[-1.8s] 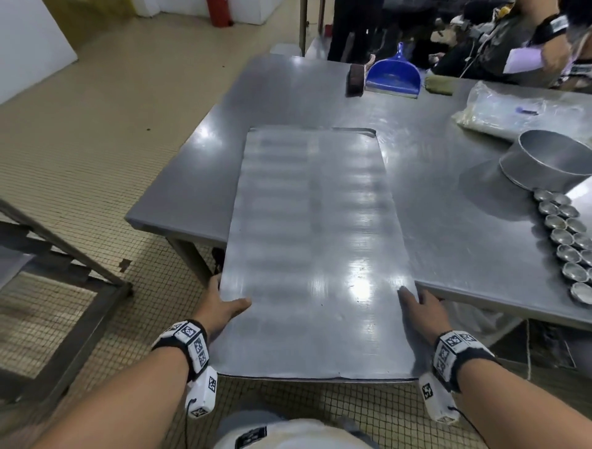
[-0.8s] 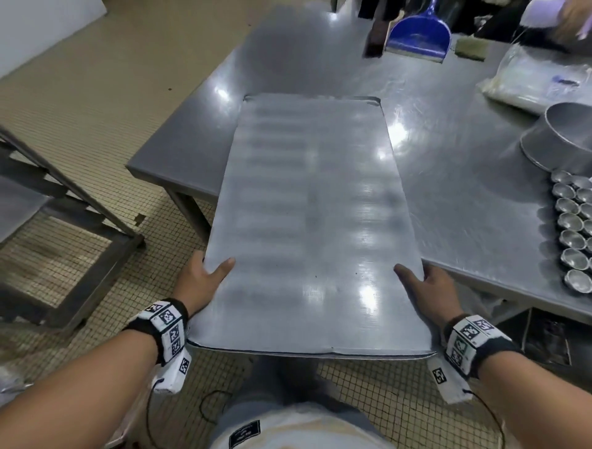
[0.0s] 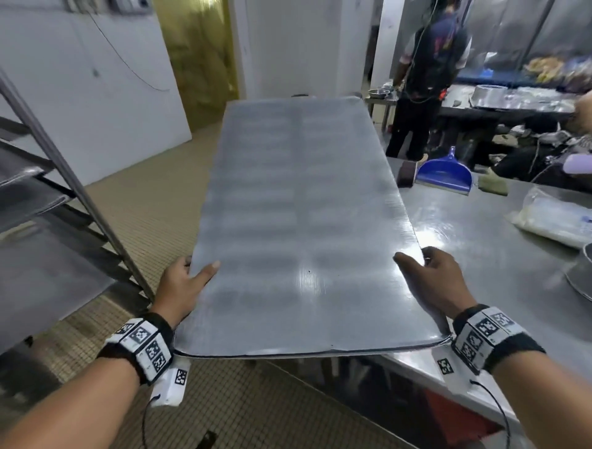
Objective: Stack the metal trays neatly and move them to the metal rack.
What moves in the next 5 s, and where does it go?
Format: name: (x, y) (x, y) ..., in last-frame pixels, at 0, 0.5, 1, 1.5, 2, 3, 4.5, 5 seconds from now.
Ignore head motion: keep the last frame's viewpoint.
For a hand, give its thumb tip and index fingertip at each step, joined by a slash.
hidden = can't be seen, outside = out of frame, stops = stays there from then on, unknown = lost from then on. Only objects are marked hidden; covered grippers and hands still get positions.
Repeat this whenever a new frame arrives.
stack of flat metal trays: (303, 220) (233, 179) (115, 224) (29, 277) outside outside outside outside
left hand: (218, 263)/(208, 266) (146, 249)/(128, 258) (1, 403)/outside outside outside outside outside outside
right hand: (399, 255)/(418, 272) (346, 191)/(364, 205) (282, 197)/(294, 206) (199, 218)/(228, 227) (131, 223)/(165, 228) (59, 172)/(81, 178) outside outside

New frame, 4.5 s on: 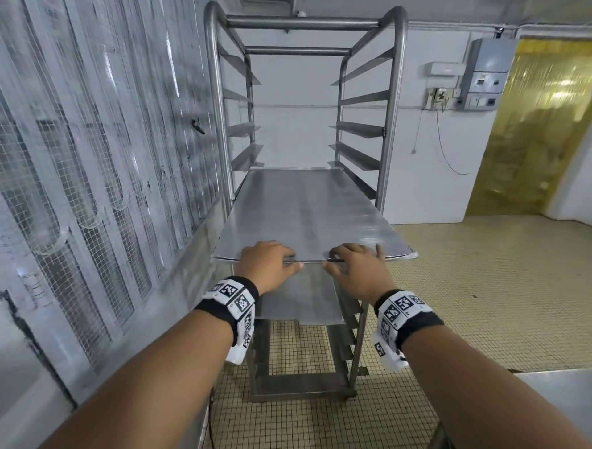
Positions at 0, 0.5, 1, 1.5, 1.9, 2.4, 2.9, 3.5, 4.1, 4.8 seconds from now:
stack of flat metal trays: (303, 210) (304, 203) (309, 188) (309, 176) (307, 172) (289, 192) stops
tall wheeled metal tray rack: (303, 208) (303, 208) (303, 208) (303, 208) (303, 208) (303, 208) (337, 121) (328, 118) (313, 119) (263, 114)
left hand: (303, 263)/(291, 259) (299, 254)/(293, 250) (303, 227)/(297, 227) (301, 209)/(295, 208) (299, 201)/(294, 200) (283, 178)/(273, 172) (240, 140)/(213, 129) (241, 140)/(222, 130) (231, 138)/(213, 130) (212, 133)/(197, 127)
right hand: (323, 262)/(330, 255) (326, 253)/(327, 248) (325, 226)/(326, 225) (323, 207)/(320, 208) (319, 200)/(317, 201) (336, 177)/(336, 176) (381, 140)/(397, 132) (382, 138)/(394, 132) (365, 138)/(375, 132) (328, 136)/(337, 131)

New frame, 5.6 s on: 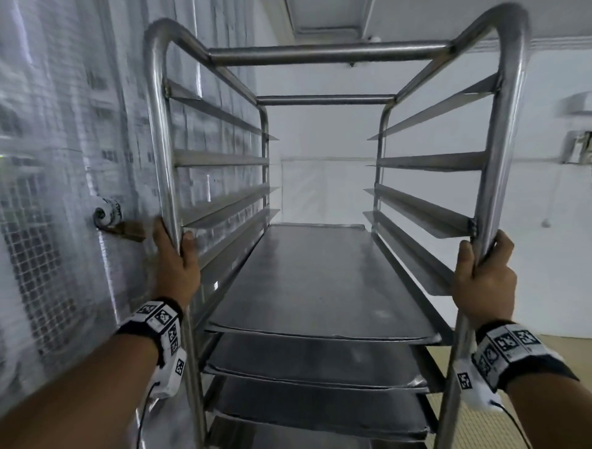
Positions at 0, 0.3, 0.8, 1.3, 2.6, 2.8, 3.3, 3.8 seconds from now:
tall wheeled metal tray rack: (326, 245) (328, 218) (313, 196) (325, 190) (340, 182) (338, 181) stops
left hand: (187, 234)/(156, 219) (223, 217)/(200, 205) (247, 201)/(231, 194) (269, 195)/(256, 189) (293, 188)/(282, 183) stops
right hand: (472, 247)/(494, 235) (437, 225)/(453, 220) (393, 206)/(406, 204) (388, 198)/(398, 197) (386, 190)/(393, 191) (384, 188)/(392, 190) (379, 188)/(387, 190) (377, 187)/(384, 188)

